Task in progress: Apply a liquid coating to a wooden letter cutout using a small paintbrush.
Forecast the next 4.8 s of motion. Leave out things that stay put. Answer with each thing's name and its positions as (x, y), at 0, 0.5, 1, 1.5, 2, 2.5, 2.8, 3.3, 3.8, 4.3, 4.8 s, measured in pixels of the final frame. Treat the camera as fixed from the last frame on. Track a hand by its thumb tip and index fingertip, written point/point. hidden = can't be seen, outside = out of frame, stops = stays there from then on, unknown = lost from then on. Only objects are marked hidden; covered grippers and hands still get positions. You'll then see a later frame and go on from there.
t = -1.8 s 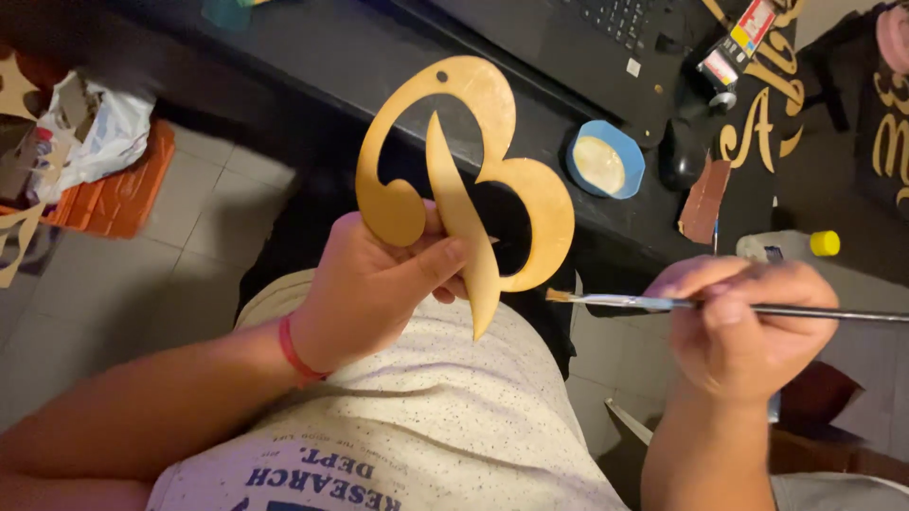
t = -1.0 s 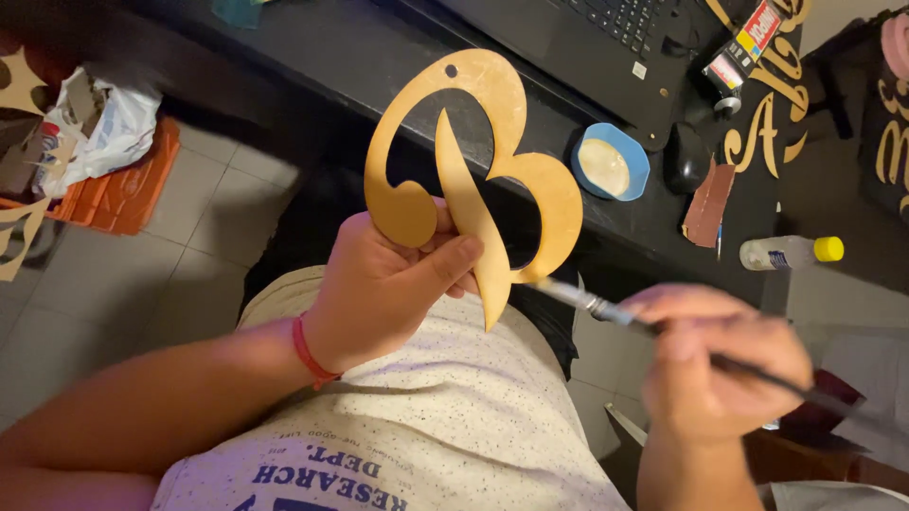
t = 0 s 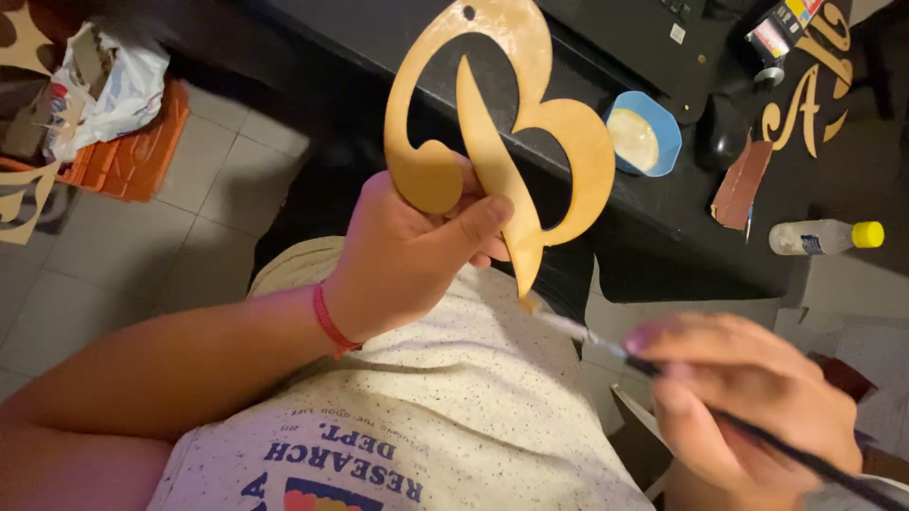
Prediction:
wooden letter B cutout: (490, 149) (487, 148) (489, 149) (490, 159) (488, 157) (489, 160) (497, 183) (508, 208) (514, 224) (514, 225) (518, 242)
small black-handled paintbrush: (703, 405) (661, 392) (689, 414) (739, 380) (776, 344) (843, 270) (839, 267) (854, 239) (847, 226) (851, 227) (832, 227)
left hand: (508, 204)/(508, 223) (507, 204)/(506, 225) (508, 203)/(508, 224) (504, 208)/(504, 217) (506, 217)/(503, 219) (503, 215)/(500, 239) (506, 231)/(493, 257) (508, 257)/(492, 287) (506, 268)/(482, 300) (504, 269)/(485, 295) (506, 280)/(471, 318)
right hand: (661, 383)/(679, 378) (626, 381)/(654, 390) (655, 419)/(659, 402) (724, 364)/(744, 374) (763, 316)/(758, 340) (861, 270)/(869, 294) (811, 251)/(845, 266) (811, 254)/(853, 238) (783, 243)/(812, 227) (765, 236)/(782, 231) (759, 235)/(769, 225)

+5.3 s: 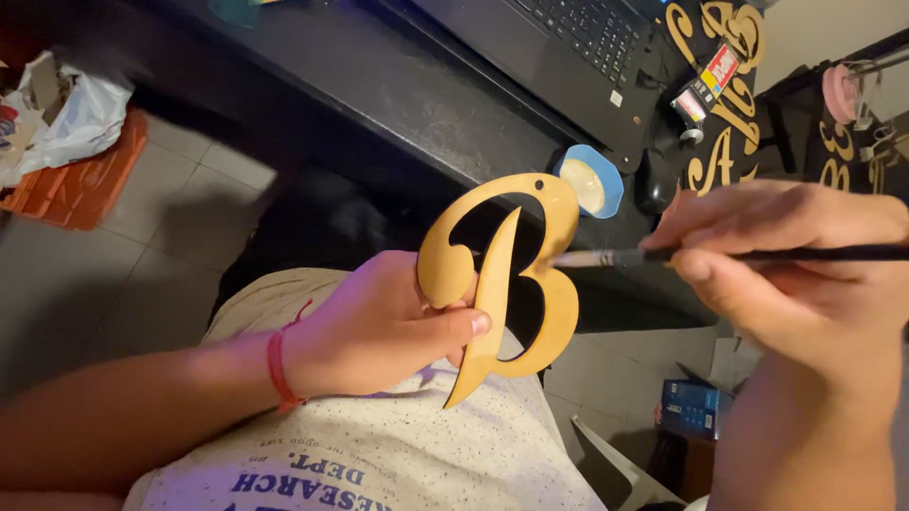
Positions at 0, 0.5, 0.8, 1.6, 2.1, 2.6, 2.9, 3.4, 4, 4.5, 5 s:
wooden letter B cutout: (494, 284) (494, 281) (481, 231) (491, 214) (492, 210) (511, 193) (506, 198) (525, 204) (558, 218) (530, 226) (479, 195)
small black-handled paintbrush: (731, 255) (744, 241) (765, 322) (709, 283) (604, 295) (592, 242) (588, 239) (610, 230) (646, 217) (619, 212) (669, 205)
left hand: (482, 320)/(451, 343) (480, 314)/(453, 339) (483, 274)/(486, 288) (501, 251)/(494, 266) (526, 247)/(526, 250) (564, 211)/(559, 182) (530, 212)/(525, 179) (535, 289)/(504, 166) (474, 306)/(511, 186) (456, 331)/(474, 215) (434, 295)/(424, 197)
right hand: (688, 268)/(698, 253) (767, 229)/(743, 235) (811, 315)/(769, 313) (764, 275)/(734, 276) (550, 283)/(595, 253) (564, 244)/(590, 211) (564, 251)/(577, 206) (560, 208)/(590, 196) (592, 209)/(635, 214) (592, 200)/(607, 203) (679, 196)/(662, 200)

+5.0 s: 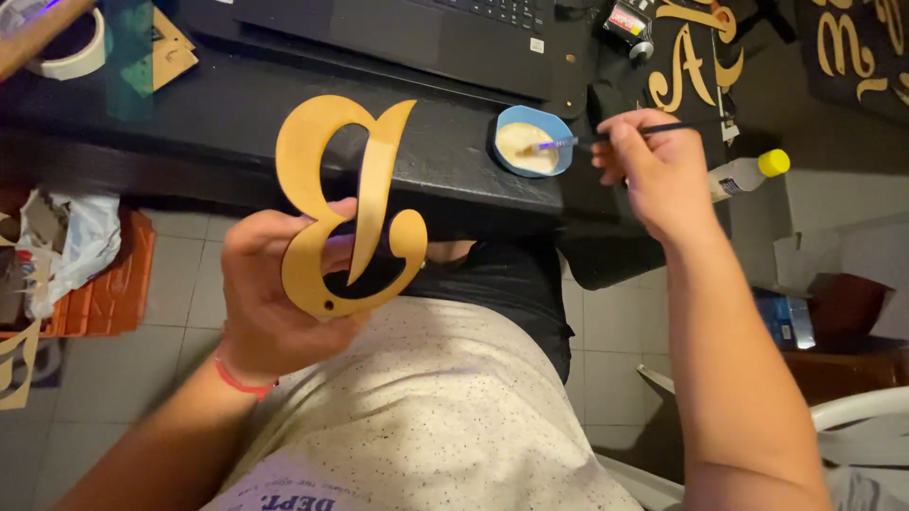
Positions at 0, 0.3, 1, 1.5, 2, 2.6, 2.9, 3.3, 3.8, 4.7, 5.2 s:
wooden letter B cutout: (369, 206) (361, 209) (401, 229) (420, 238) (416, 252) (418, 263) (417, 271) (411, 285) (420, 289) (434, 277) (410, 251)
small black-handled paintbrush: (611, 136) (596, 138) (670, 152) (581, 279) (622, 226) (568, 393) (582, 368) (611, 383) (707, 300) (706, 339) (641, 359)
left hand: (365, 315)/(305, 229) (364, 320)/(300, 240) (384, 344)/(331, 252) (402, 361)/(351, 265) (384, 381)/(325, 283) (377, 397)/(325, 291) (370, 412)/(316, 306) (343, 430)/(304, 313) (379, 421)/(349, 338) (412, 404)/(363, 363) (395, 383)/(309, 294)
right hand: (617, 124)/(603, 133) (597, 126)/(587, 138) (708, 142)/(680, 158) (591, 280)/(595, 277) (638, 233)/(649, 252) (587, 364)/(549, 342) (609, 367)/(593, 350) (632, 379)/(627, 362) (735, 319)/(720, 328) (741, 373)/(734, 364) (678, 367)/(622, 359)

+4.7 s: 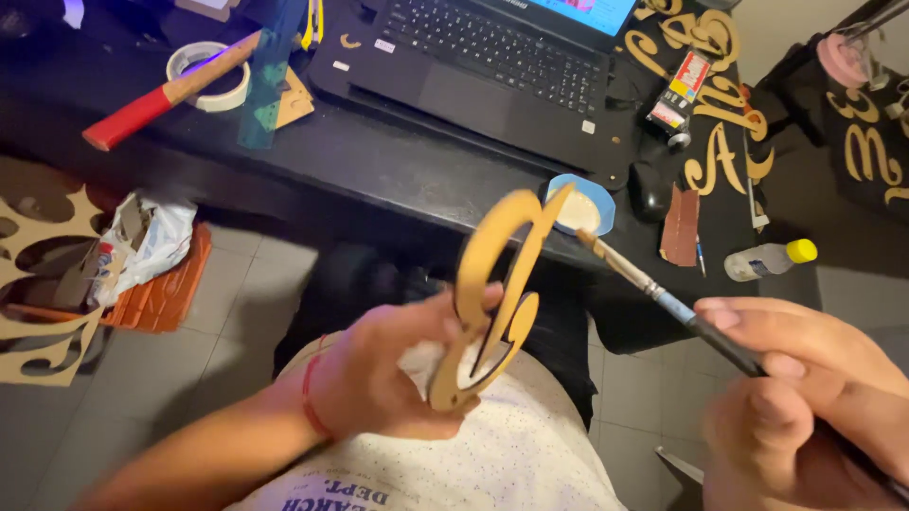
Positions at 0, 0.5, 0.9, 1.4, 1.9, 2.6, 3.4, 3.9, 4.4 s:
wooden letter B cutout: (508, 298) (504, 270) (506, 273) (508, 275) (512, 286) (510, 297) (514, 315) (510, 323) (510, 330)
small black-handled paintbrush: (746, 362) (684, 388) (634, 409) (630, 421) (725, 348) (660, 384) (710, 400) (649, 434) (666, 472)
left hand: (473, 406)/(445, 359) (468, 381)/(424, 292) (469, 384)/(426, 295) (471, 385)/(428, 292) (460, 410)/(425, 302) (451, 415)/(421, 311) (430, 446)/(413, 329) (431, 447)/(407, 335) (425, 460)/(408, 341)
right hand: (774, 385)/(768, 387) (717, 394)/(665, 389) (690, 456)/(662, 411) (686, 414)/(636, 397) (783, 368)/(778, 365) (719, 409)/(668, 370) (769, 397)/(721, 408) (696, 455)/(656, 409) (715, 494)/(717, 472)

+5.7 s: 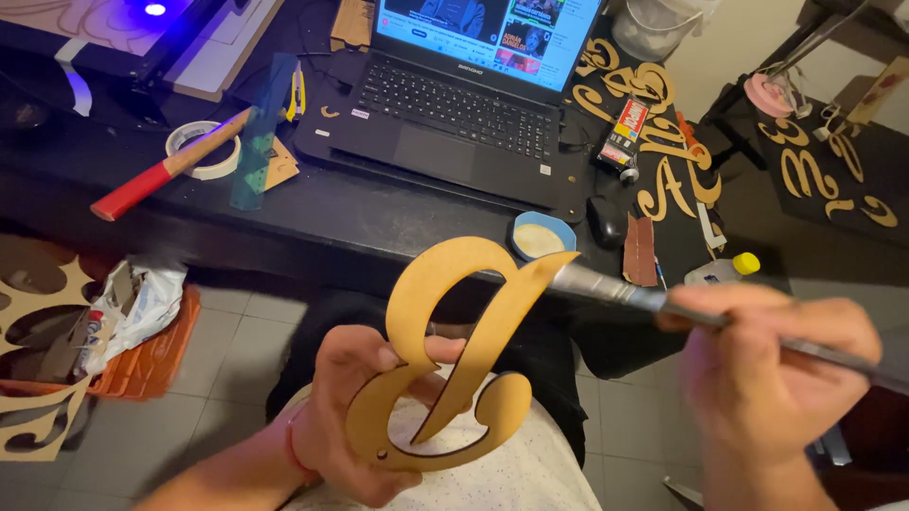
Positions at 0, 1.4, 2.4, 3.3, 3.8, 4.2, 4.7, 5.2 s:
wooden letter B cutout: (476, 358) (477, 323) (475, 332) (440, 283) (438, 277) (437, 275) (435, 269) (436, 276)
small black-handled paintbrush: (739, 326) (594, 468) (679, 422) (566, 297) (524, 277) (523, 263) (537, 272) (586, 294)
left hand: (413, 480)/(387, 373) (439, 434)/(402, 338) (414, 456)/(391, 354) (409, 352)/(393, 290) (415, 331)/(404, 283) (414, 327)/(404, 282) (410, 319)/(400, 274) (406, 339)/(397, 281)
right hand: (748, 341)/(763, 327) (647, 459)/(594, 448) (705, 404)/(690, 405) (554, 289)/(560, 295) (504, 274)/(514, 275) (505, 264)/(514, 277) (529, 265)/(527, 273) (608, 310)/(618, 287)

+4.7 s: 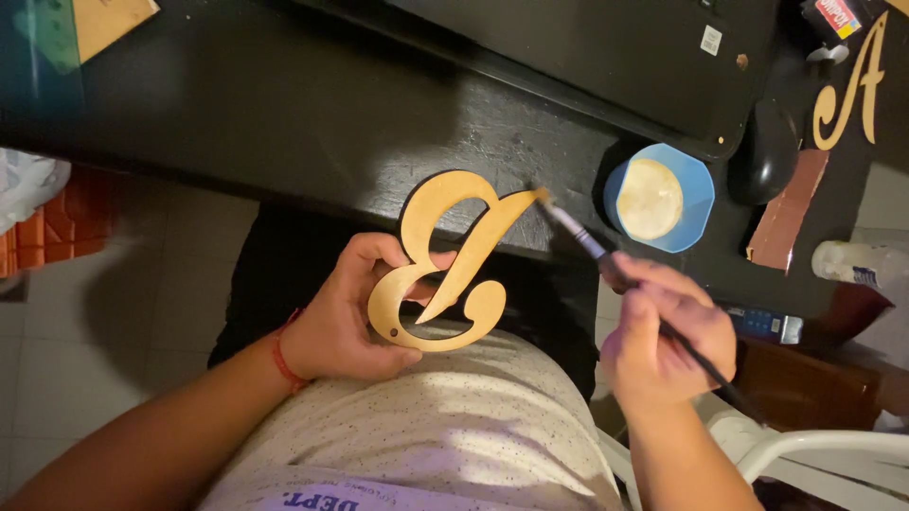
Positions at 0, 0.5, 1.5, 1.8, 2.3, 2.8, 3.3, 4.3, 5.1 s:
wooden letter B cutout: (464, 263) (474, 322) outside (536, 449) (465, 263) (464, 241) (462, 244) (463, 245) (456, 247)
small black-handled paintbrush: (642, 298) (753, 432) outside outside (587, 307) (524, 298) (523, 291) (559, 223) (553, 193)
left hand: (419, 357)/(403, 269) (415, 431)/(402, 342) outside outside/(446, 456) (454, 354)/(415, 275) (447, 341)/(416, 249) (445, 343)/(416, 249) (440, 346)/(413, 251) (433, 342)/(403, 255)
right hand: (633, 285)/(620, 285) (796, 496)/(834, 462) outside outside (551, 275)/(559, 280) (471, 267)/(491, 270) (478, 261)/(495, 272) (505, 199)/(520, 214) (518, 183)/(537, 196)

